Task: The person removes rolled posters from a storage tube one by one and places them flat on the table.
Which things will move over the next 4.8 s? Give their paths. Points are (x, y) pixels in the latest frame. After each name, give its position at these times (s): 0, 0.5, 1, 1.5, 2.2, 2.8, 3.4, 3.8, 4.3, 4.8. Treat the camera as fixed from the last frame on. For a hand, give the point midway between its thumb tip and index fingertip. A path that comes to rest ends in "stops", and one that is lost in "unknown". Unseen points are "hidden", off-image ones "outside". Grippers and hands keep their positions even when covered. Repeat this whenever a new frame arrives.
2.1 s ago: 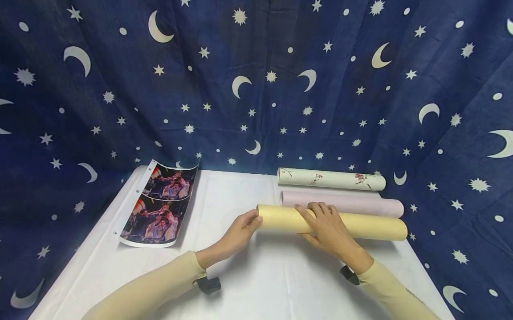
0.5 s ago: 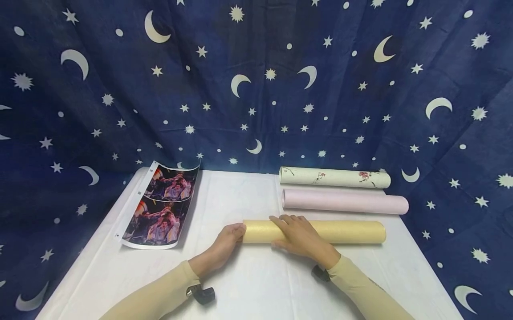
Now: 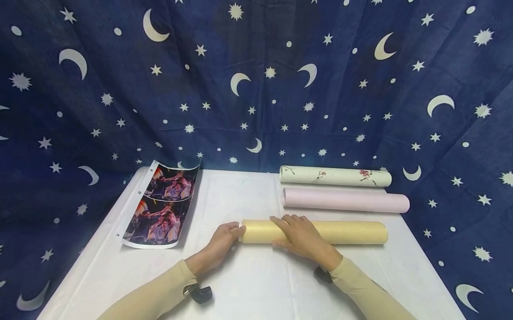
yellow poster tube: (315, 232) (319, 233) (324, 231) (332, 226) (334, 223) (341, 222) (342, 220) (344, 220) (349, 220) (353, 223)
purple team photo poster with white back: hidden (241, 231) (243, 229) (244, 223) (242, 216) (242, 214) (240, 211) stops
left hand: (248, 231) (243, 231) (241, 229) (237, 223) (229, 214) (223, 211) (216, 205) (211, 206) (209, 205) (204, 203)
right hand: (274, 232) (284, 234) (291, 232) (297, 227) (301, 222) (308, 220) (310, 219) (312, 218) (316, 218) (320, 220)

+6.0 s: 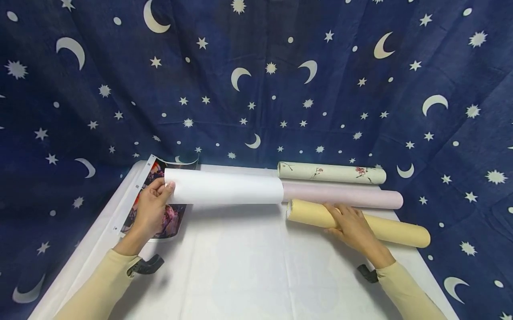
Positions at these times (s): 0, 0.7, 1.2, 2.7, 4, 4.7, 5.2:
yellow poster tube: (358, 223) (349, 214) (345, 203) stops
purple team photo poster with white back: (224, 188) (217, 182) (219, 187) (252, 201) (270, 220) (263, 204) (251, 207)
left hand: (174, 182) (167, 178) (170, 181) (209, 194) (220, 199) (215, 189) (235, 202)
right hand: (327, 218) (318, 215) (318, 203) (308, 193) (295, 221) (283, 213) (255, 218)

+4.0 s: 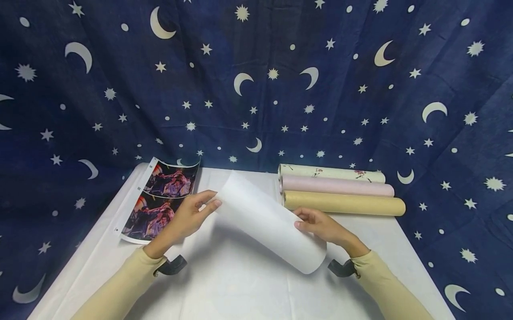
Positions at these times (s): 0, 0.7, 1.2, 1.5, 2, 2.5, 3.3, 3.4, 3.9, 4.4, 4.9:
purple team photo poster with white back: (270, 223) (263, 207) (251, 209) (253, 212) (253, 211) stops
left hand: (221, 201) (217, 192) (236, 205) (237, 205) (232, 204) (231, 203) (222, 198) (220, 197) (221, 201) (220, 204) (218, 205)
right hand: (295, 224) (284, 216) (256, 221) (244, 228) (268, 219) (281, 207) (287, 203) (288, 203) (291, 201) (294, 205) (292, 206)

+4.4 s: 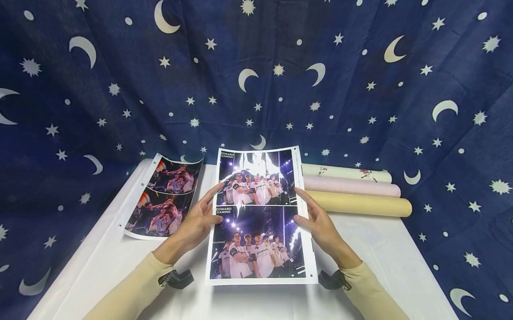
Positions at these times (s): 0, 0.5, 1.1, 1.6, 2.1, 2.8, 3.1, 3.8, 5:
purple team photo poster with white back: (259, 206) (257, 206) (245, 198) (235, 190) (231, 185) (229, 190) (232, 191) (234, 196) (234, 197)
left hand: (223, 202) (221, 203) (212, 194) (205, 184) (202, 179) (204, 185) (207, 188) (209, 195) (201, 181)
right hand: (298, 204) (296, 205) (283, 200) (270, 193) (263, 189) (259, 193) (261, 194) stops

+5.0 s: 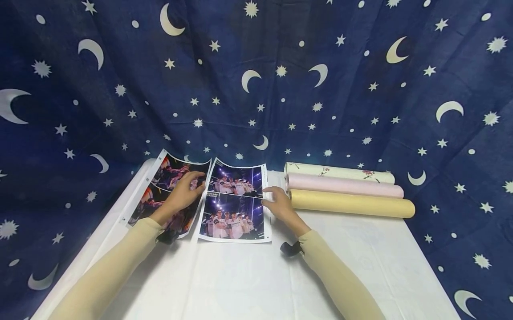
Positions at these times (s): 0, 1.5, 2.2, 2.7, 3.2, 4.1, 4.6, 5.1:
left hand: (205, 181) (247, 186) (268, 179) (275, 171) (279, 167) (293, 169) (294, 168) (298, 160)
right hand: (264, 197) (309, 195) (328, 187) (333, 179) (334, 174) (327, 172) (327, 174) (332, 168)

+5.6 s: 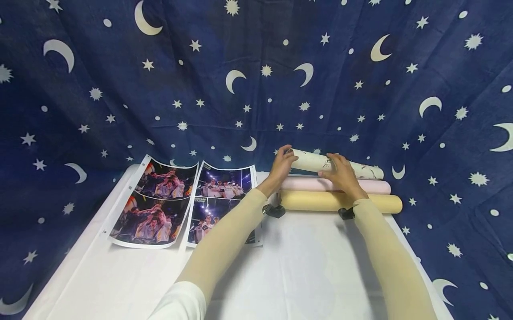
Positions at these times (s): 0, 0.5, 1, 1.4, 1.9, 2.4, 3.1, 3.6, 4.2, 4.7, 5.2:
cream floral poster tube: (336, 165) (338, 164) (341, 159) (343, 164) (342, 183) (329, 206) (318, 223) (312, 227) (311, 228) stops
left hand: (297, 150) (302, 149) (291, 150) (286, 159) (276, 175) (263, 196) (249, 211) (247, 218) (247, 219) (246, 221) (244, 223)
right hand: (326, 164) (329, 162) (326, 158) (324, 163) (319, 183) (306, 204) (295, 221) (291, 226) (281, 225) stops

